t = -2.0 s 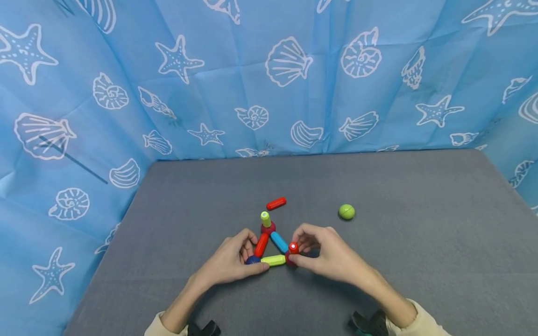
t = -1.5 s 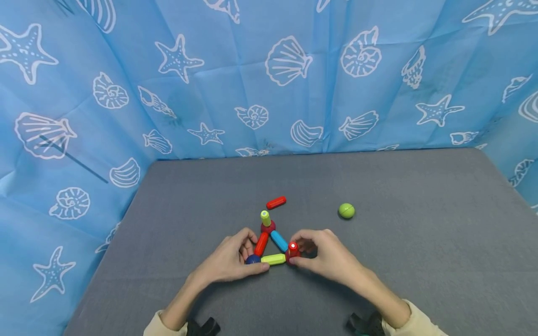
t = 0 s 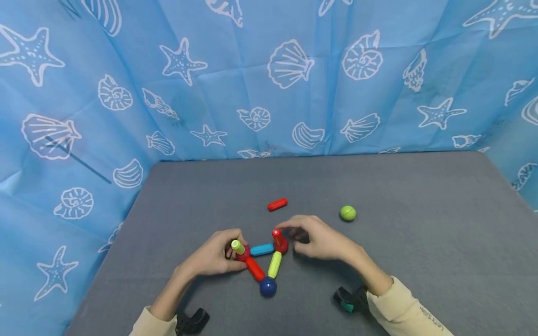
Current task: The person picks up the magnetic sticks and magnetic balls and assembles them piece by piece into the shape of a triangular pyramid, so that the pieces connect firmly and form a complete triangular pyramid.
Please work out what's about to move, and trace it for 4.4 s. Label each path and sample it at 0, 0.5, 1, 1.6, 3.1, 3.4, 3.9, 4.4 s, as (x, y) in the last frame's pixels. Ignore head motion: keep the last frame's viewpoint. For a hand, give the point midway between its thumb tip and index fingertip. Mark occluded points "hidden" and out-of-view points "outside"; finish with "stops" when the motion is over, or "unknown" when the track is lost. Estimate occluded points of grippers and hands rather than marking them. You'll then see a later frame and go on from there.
magnetic stick-and-ball triangle frame: (263, 261) (265, 255) (265, 253) (268, 247) stops
red magnetic stick: (277, 204) (273, 207) (285, 219) (288, 223) (288, 250) (283, 247) stops
left hand: (252, 258) (252, 261) (251, 262) (258, 261) (260, 255) (263, 254) (267, 253) (267, 253)
right hand: (289, 234) (282, 209) (286, 221) (287, 228) (289, 255) (285, 252) (282, 251) (279, 236)

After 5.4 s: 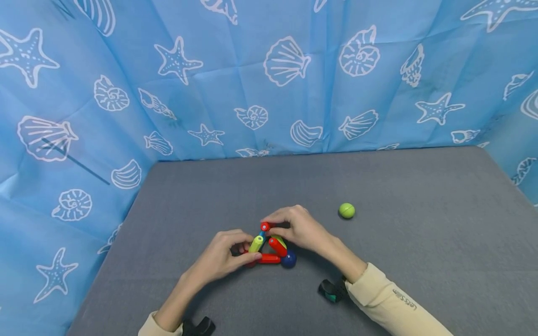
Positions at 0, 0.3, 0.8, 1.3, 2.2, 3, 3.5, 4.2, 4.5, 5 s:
magnetic stick-and-ball triangle frame: (267, 247) (267, 247) (268, 247) (267, 247) (268, 247) (278, 244) stops
red magnetic stick: (277, 246) (277, 246) (277, 246) (275, 243) (277, 245) (287, 242) (291, 240) stops
green magnetic ball: (346, 211) (346, 211) (346, 211) (346, 211) (349, 208) (331, 211) (295, 214) (277, 228) stops
right hand: (269, 229) (275, 227) (282, 256) (283, 248) (347, 211) (330, 212) (293, 216) (275, 231) (277, 232) (279, 234)

